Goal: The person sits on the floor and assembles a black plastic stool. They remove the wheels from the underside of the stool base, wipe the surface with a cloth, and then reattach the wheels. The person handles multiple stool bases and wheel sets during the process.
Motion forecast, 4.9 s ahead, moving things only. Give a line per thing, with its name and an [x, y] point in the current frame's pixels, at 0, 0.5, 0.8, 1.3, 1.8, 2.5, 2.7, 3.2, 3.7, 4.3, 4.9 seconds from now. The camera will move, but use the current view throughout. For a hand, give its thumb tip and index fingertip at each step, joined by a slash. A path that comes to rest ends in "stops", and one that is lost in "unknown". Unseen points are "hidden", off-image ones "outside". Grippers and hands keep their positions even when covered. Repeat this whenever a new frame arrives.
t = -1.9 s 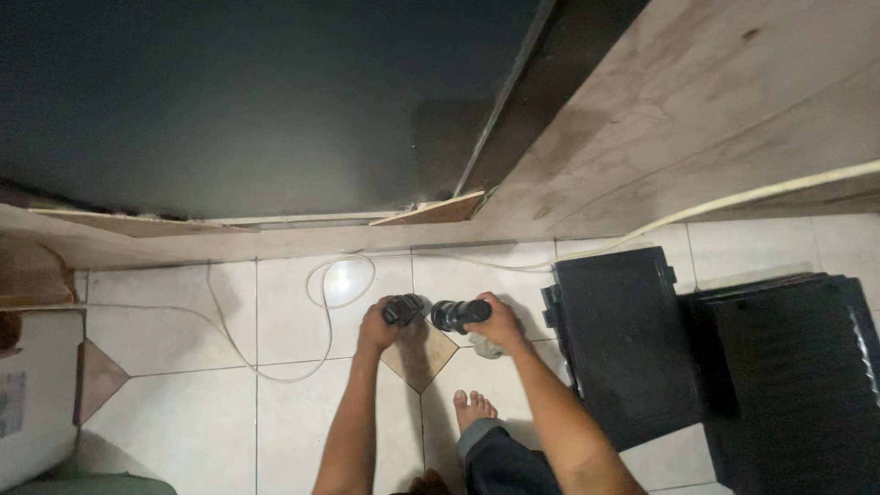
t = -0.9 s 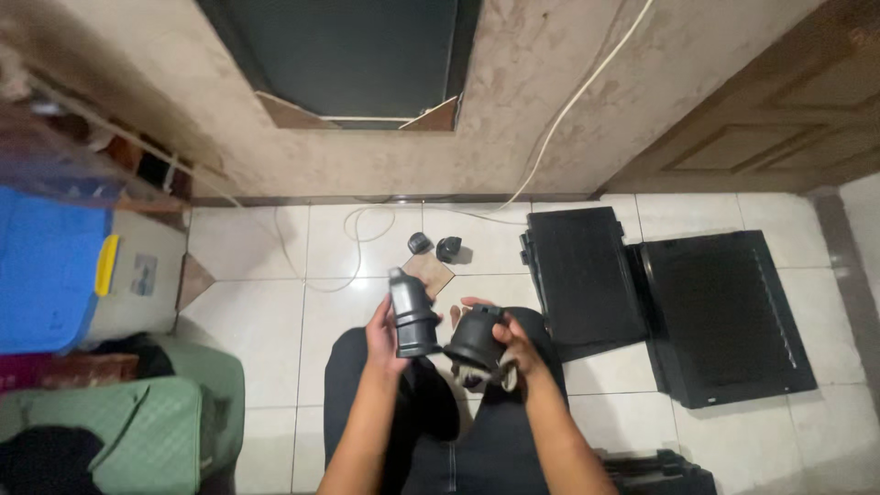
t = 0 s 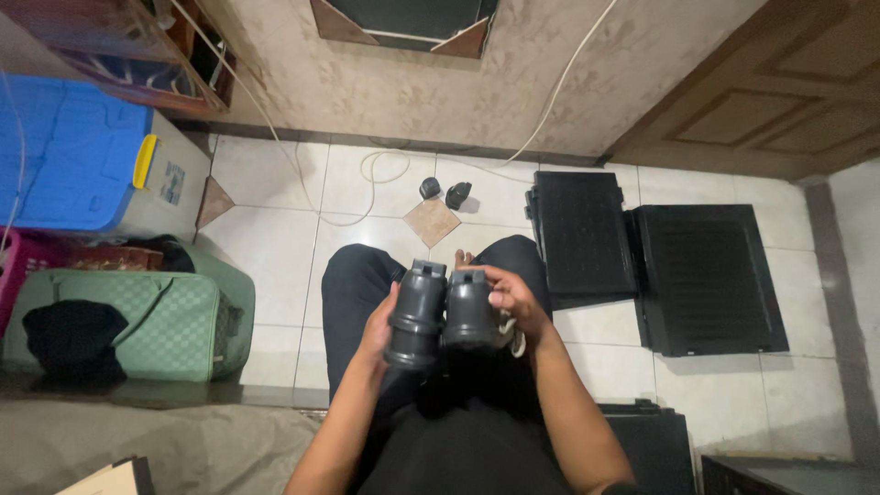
black plastic stool leg: [411, 345] [417, 349] [412, 328] [425, 316] [417, 284] [431, 174] [435, 161] [436, 182] stops
black plastic stool leg: [422, 294] [421, 299] [405, 281] [409, 274] [403, 254] [418, 162] [431, 154] [435, 179] stops
black plastic stool leg: [470, 311] [468, 314] [471, 292] [484, 290] [514, 250] [486, 184] [475, 183] [465, 194] stops
small whitish cloth: [513, 337] [511, 347] [501, 342] [485, 340] [515, 294] [494, 206] [483, 206] [496, 204] [505, 203] [526, 261] [575, 446]
left hand: [391, 284]/[423, 280] [400, 293]/[422, 273] [389, 281]/[406, 262] [406, 287]/[403, 258] [424, 270]/[390, 242] [430, 168]/[405, 165] [437, 165]/[420, 155] [438, 195]/[427, 180] [437, 202]/[405, 176] [486, 229]/[469, 216] [577, 417]/[592, 404]
right hand: [496, 300]/[463, 275] [493, 309]/[474, 275] [490, 299]/[493, 257] [476, 311]/[485, 272] [500, 262]/[529, 232] [478, 192]/[494, 172] [468, 191]/[482, 174] [458, 208]/[463, 187] [460, 209]/[480, 174] [535, 236]/[541, 233] [586, 417]/[581, 408]

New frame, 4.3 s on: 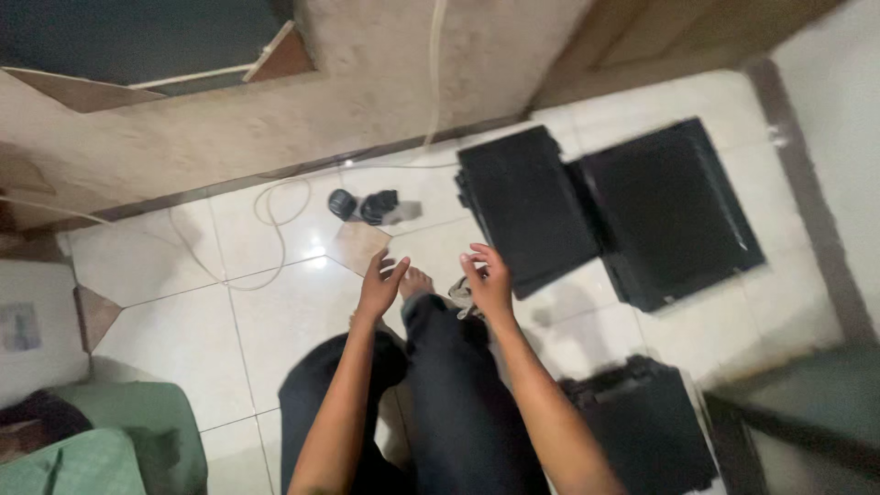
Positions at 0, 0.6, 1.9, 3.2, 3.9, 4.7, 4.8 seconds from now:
black ribbed plastic base panel: [671, 210] [671, 210] [671, 210] [585, 271] [382, 366] [371, 403] [357, 407]
small whitish cloth: [463, 297] outside hidden hidden hidden hidden hidden
left hand: [408, 265]/[387, 249] outside/[576, 476] [586, 245]/[586, 241] [478, 241]/[481, 242] outside/[261, 473] [323, 485]/[312, 451] [347, 432]/[338, 403]
right hand: [464, 265]/[472, 254] outside/[566, 475] [635, 326]/[635, 334] [631, 419]/[598, 407] [529, 412]/[534, 413] [501, 452]/[520, 438] [492, 455]/[513, 441]

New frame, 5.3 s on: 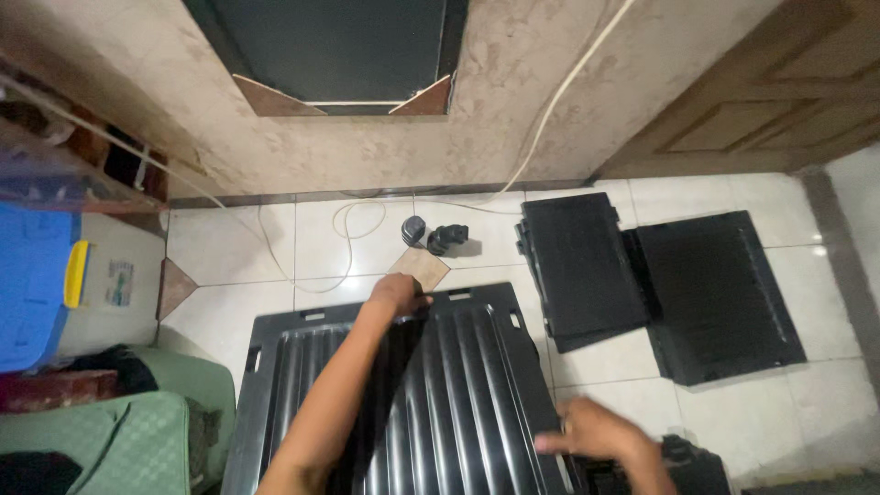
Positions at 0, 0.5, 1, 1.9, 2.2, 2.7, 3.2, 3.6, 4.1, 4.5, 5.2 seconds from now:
black ribbed plastic base panel: [399, 399] [396, 355] [378, 347] [409, 401] stops
black plastic stool leg: [415, 238] [415, 238] hidden hidden hidden hidden hidden hidden hidden hidden [464, 240]
black plastic stool leg: [414, 231] [414, 231] [414, 231] hidden hidden hidden [417, 235] hidden hidden hidden [450, 251]
black plastic stool leg: [413, 226] [413, 226] [413, 226] hidden hidden hidden [406, 253] hidden hidden hidden [434, 278]
black plastic stool leg: [436, 243] [436, 243] hidden hidden hidden hidden [488, 269] [489, 274] [464, 261] [468, 253] [490, 289]
black plastic stool leg: [459, 234] [459, 234] [465, 251] [483, 278] [496, 287] [497, 292] [525, 293] [516, 288] [504, 283] [508, 274] hidden
left hand: [432, 302]/[415, 302] [437, 272]/[406, 277] [423, 265]/[391, 264] [430, 228]/[428, 214] [437, 234]/[424, 217] [426, 242]/[416, 238] [417, 235]/[418, 231] [427, 245]/[418, 231] [426, 250]/[419, 243] [423, 244]/[419, 242] [451, 252]/[454, 230]
right hand: [538, 434]/[557, 412] [455, 257]/[458, 231] [441, 250]/[442, 244] [463, 270]/[466, 260] [474, 275]/[477, 268] [474, 281]/[477, 269] [486, 282]/[493, 262] [485, 285]/[495, 265] [465, 276]/[466, 253] [468, 266]/[470, 245] [482, 300]/[496, 275]

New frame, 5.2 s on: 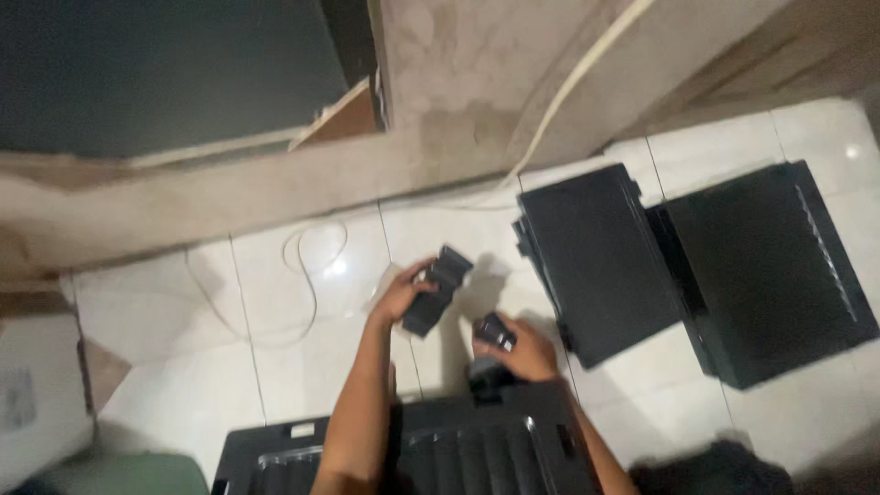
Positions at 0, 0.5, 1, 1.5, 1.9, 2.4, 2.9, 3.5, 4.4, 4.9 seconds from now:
black ribbed plastic base panel: [419, 451] [419, 451] [419, 451] [419, 451] [419, 451] [419, 451] [419, 451] [419, 451] [458, 487] [577, 478]
black plastic stool leg: [452, 267] [474, 459] outside outside outside outside outside hidden hidden hidden
black plastic stool leg: [436, 292] outside outside hidden hidden outside hidden hidden hidden hidden
black plastic stool leg: [421, 316] outside outside hidden hidden outside hidden hidden hidden hidden
black plastic stool leg: [495, 331] outside outside hidden hidden hidden hidden hidden hidden hidden
left hand: [438, 287]/[438, 254] [433, 403]/[437, 336] outside outside outside outside outside outside outside outside
right hand: [486, 347]/[499, 307] outside/[553, 451] outside outside outside outside outside outside outside outside

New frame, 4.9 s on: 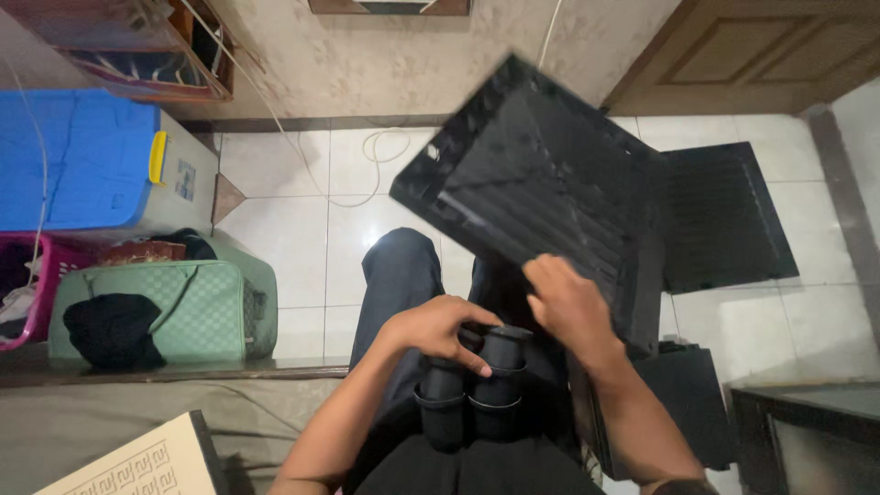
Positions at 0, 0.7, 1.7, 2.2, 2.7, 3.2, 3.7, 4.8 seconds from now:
black ribbed plastic base panel: [543, 199] [491, 251] [457, 265] [431, 249] [419, 284] stops
black plastic stool leg: [441, 382] [430, 404] [456, 279] [456, 279] [456, 279] [456, 279] [456, 279] [373, 246]
black plastic stool leg: [443, 424] [429, 446] [477, 287] [477, 287] [477, 287] [477, 287] [477, 287] [409, 273]
black plastic stool leg: [503, 349] [490, 371] [462, 243] [462, 243] [471, 257] [448, 287] [439, 309] [421, 242]
black plastic stool leg: [498, 386] [496, 400] [484, 316] [484, 316] [506, 286] [476, 307] [459, 305] [431, 180]
black plastic stool leg: [495, 422] [493, 435] [498, 350] [498, 350] [531, 291] hidden hidden [463, 158]
left hand: [485, 377]/[500, 333] [481, 385]/[492, 346] [362, 250]/[368, 224] [391, 314]/[400, 302] [447, 394]/[455, 384] [466, 322]/[437, 306] [457, 366]/[438, 301] [413, 359]/[397, 307]
right hand: [532, 296]/[531, 272] [511, 358]/[506, 353] [506, 371]/[521, 345] [553, 240]/[559, 235] [503, 316]/[508, 267] [497, 354]/[477, 293] [476, 346]/[451, 306] [428, 369]/[421, 320]

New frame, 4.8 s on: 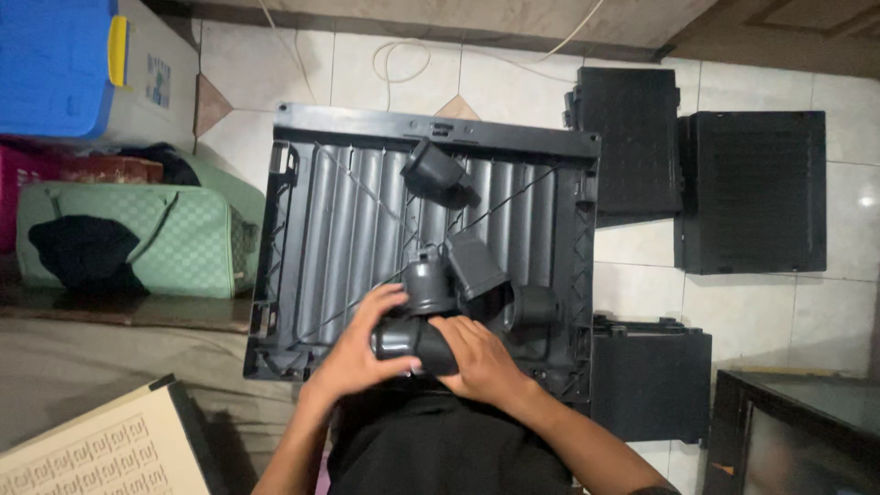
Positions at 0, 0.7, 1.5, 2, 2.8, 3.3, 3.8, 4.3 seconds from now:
black plastic stool leg: [395, 341] [420, 338] [395, 328] [438, 314] [428, 313] stops
black plastic stool leg: [437, 348] [518, 352] [492, 318] [481, 299] [473, 311] [472, 317] [479, 311] [479, 308]
left hand: [417, 365]/[404, 301] [413, 348]/[403, 304] [406, 323]/[363, 279] [421, 325]/[407, 280] [400, 315]/[410, 297] [394, 317]/[404, 296] [393, 315]/[401, 294] [395, 316]/[403, 279]
right hand: [432, 369]/[430, 317] [495, 378]/[506, 307] [483, 334]/[504, 275] [471, 341]/[499, 283] [502, 320]/[485, 288] [499, 327]/[485, 299] [509, 324]/[495, 293] [495, 323]/[484, 293]

